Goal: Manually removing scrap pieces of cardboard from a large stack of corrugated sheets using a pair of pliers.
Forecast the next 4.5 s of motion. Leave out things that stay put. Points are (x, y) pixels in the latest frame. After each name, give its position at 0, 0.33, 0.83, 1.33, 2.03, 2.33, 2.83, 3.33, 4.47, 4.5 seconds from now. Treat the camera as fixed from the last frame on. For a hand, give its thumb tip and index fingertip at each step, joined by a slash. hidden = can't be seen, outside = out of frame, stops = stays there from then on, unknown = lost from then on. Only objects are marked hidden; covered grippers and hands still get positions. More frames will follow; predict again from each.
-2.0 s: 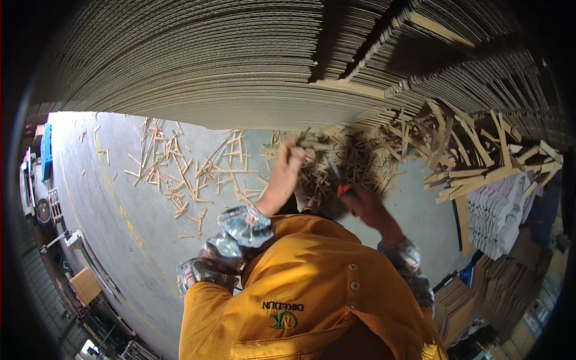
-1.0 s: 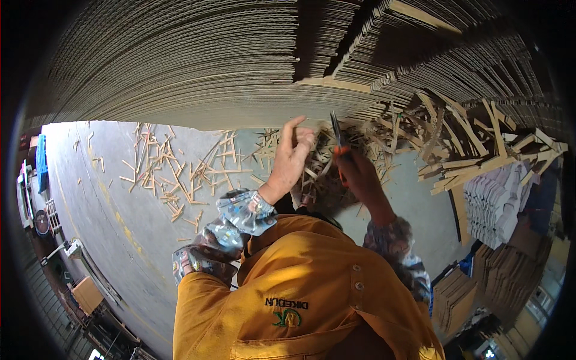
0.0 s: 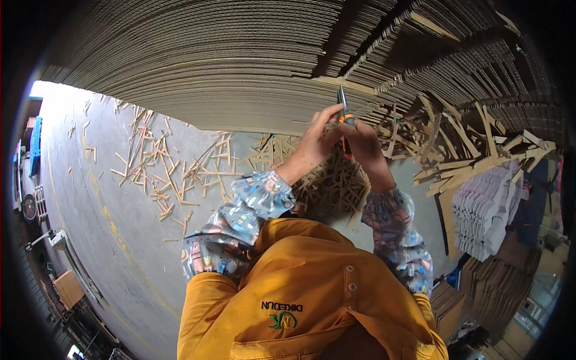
orange-handled needle-nose pliers: (345, 114) (336, 111) (339, 111) (339, 175) (321, 180) (339, 142) (322, 144) (339, 127) (331, 116) (328, 116)
cardboard scrap piece: hidden hidden hidden (333, 87) (313, 159) hidden hidden hidden hidden hidden
cardboard scrap piece: hidden hidden hidden hidden hidden (336, 90) (320, 108) hidden hidden hidden
left hand: (341, 125)/(341, 107) (351, 126)/(354, 120) (347, 130)/(353, 125) (305, 143)/(302, 135) (329, 177)/(331, 170) (308, 130)/(303, 119) (339, 158)/(339, 157) (324, 129)/(321, 114) (343, 127)/(345, 128) (339, 130)/(342, 132)
right hand: (345, 124)/(342, 134) (332, 130)/(331, 132) (332, 131)/(332, 123) (339, 186)/(336, 187) (325, 187)/(323, 186) (339, 155)/(337, 158) (321, 170)/(322, 165) (337, 137)/(334, 142) (328, 141)/(330, 144) (325, 145)/(327, 148)

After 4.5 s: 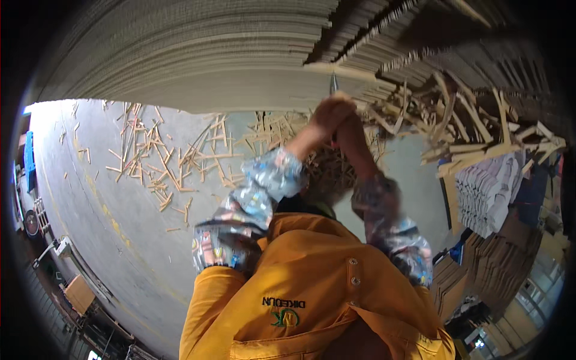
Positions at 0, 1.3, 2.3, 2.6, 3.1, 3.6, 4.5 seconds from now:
orange-handled needle-nose pliers: (335, 94) (325, 149) (333, 93) (336, 106) (333, 183) (337, 103) (320, 161)
cardboard scrap piece: hidden hidden (334, 71) (335, 83) hidden hidden hidden
cardboard scrap piece: hidden hidden hidden hidden (337, 78) (337, 78) (317, 131)
left hand: (350, 110)/(351, 112) (326, 150)/(325, 153) (345, 109)/(349, 110) (346, 120)/(351, 118) (326, 162)/(327, 156) (340, 108)/(340, 97) (333, 170)/(334, 168)
right hand: (330, 124)/(333, 127) (318, 161)/(318, 152) (326, 121)/(325, 117) (327, 129)/(328, 120) (334, 189)/(332, 187) (331, 116)/(329, 119) (320, 178)/(322, 161)

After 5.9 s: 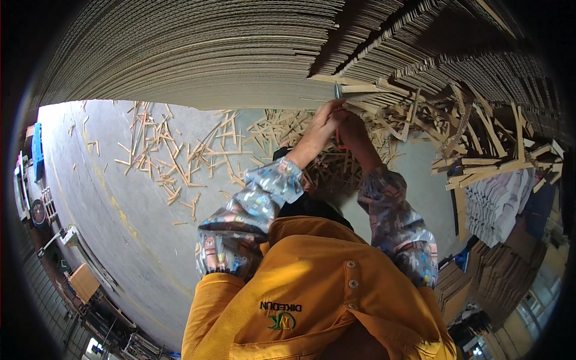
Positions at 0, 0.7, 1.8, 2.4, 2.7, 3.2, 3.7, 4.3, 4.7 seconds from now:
orange-handled needle-nose pliers: (339, 101) (322, 146) (329, 120) (334, 123) (330, 104) (333, 122) (323, 189) (324, 103) (316, 134)
cardboard scrap piece: (337, 80) (317, 115) hidden hidden hidden hidden hidden hidden hidden
cardboard scrap piece: hidden hidden hidden hidden hidden (323, 86) (305, 164) hidden hidden
cardboard scrap piece: hidden hidden hidden hidden hidden hidden (326, 85) (321, 87) (311, 108)
left hand: (340, 112)/(342, 102) (338, 157)/(339, 159) (340, 133)/(344, 129) (319, 123)/(315, 116) (342, 120)/(344, 120) (311, 119)/(309, 111) (325, 172)/(328, 166) (339, 112)/(341, 110) (333, 148)/(332, 143)
right hand: (333, 114)/(333, 117) (320, 169)/(318, 160) (325, 136)/(324, 134) (334, 132)/(332, 139) (327, 129)/(327, 133) (331, 132)/(332, 136) (318, 185)/(318, 186) (321, 117)/(321, 121) (319, 162)/(317, 159)

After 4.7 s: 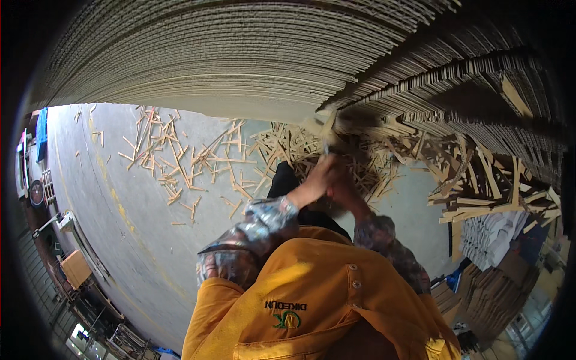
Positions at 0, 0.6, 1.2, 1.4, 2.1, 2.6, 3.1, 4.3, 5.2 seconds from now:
orange-handled needle-nose pliers: (327, 156) (357, 129) (333, 162) (343, 127) (347, 188) (360, 189) (351, 203) (144, 63) (100, 91)
left hand: (341, 172)/(341, 166) (360, 140)/(363, 133) (335, 166)/(336, 154) (353, 140)/(354, 131) (355, 180)/(348, 165) (372, 188)/(372, 191) (363, 200)/(361, 200) unknown
right hand: (326, 182)/(324, 180) (337, 149)/(342, 147) (334, 169)/(331, 173) (335, 138)/(334, 146) (346, 196)/(342, 199) (353, 204)/(357, 197) (347, 214)/(347, 207) (138, 76)/(154, 93) (99, 129)/(124, 107)

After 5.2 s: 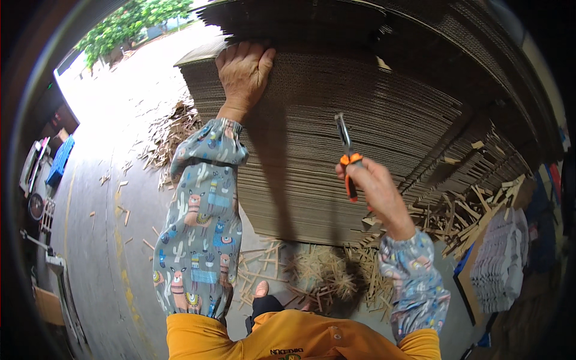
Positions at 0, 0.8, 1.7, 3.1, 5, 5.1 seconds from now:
orange-handled needle-nose pliers: (349, 157) (317, 243) (321, 243) (368, 126) (359, 156) (310, 237)
T-shaped cardboard scrap: hidden hidden hidden hidden (344, 107) (301, 177)
left hand: (276, 52)/(266, 48) (320, 58)/(306, 50) (316, 52)/(306, 39) (301, 54)/(295, 42) (293, 54)/(289, 41) (294, 55)/(292, 40)
right hand: (356, 168)/(345, 170) (313, 253)/(315, 251) (323, 253)/(323, 250) (362, 144)/(355, 158) (342, 181)/(340, 184) (321, 242)/(321, 243)

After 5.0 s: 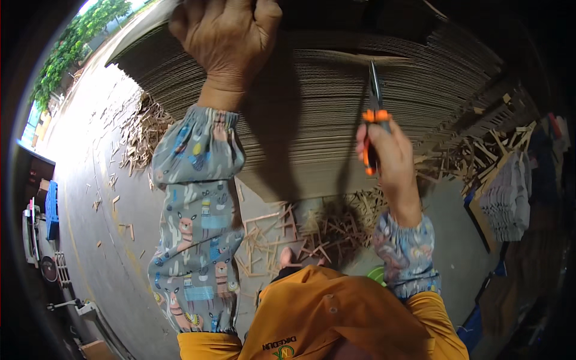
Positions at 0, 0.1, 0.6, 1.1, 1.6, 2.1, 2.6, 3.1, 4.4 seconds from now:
orange-handled needle-nose pliers: (376, 114) (330, 216) (391, 157) (327, 227) (399, 90) (358, 184) (346, 178) (389, 124) (364, 146)
T-shaped cardboard scrap: (364, 59) (315, 164) (318, 230) hidden hidden hidden hidden hidden hidden
T-shaped cardboard scrap: hidden hidden hidden hidden hidden hidden (361, 85) (361, 85) (349, 94)
right hand: (361, 149)/(357, 152) (344, 220)/(343, 219) (393, 177)/(380, 173) (331, 232)/(327, 232) (396, 105)/(389, 117) (358, 202)/(347, 197) (348, 193)/(344, 198) (386, 140)/(378, 145) (355, 165)/(349, 167)

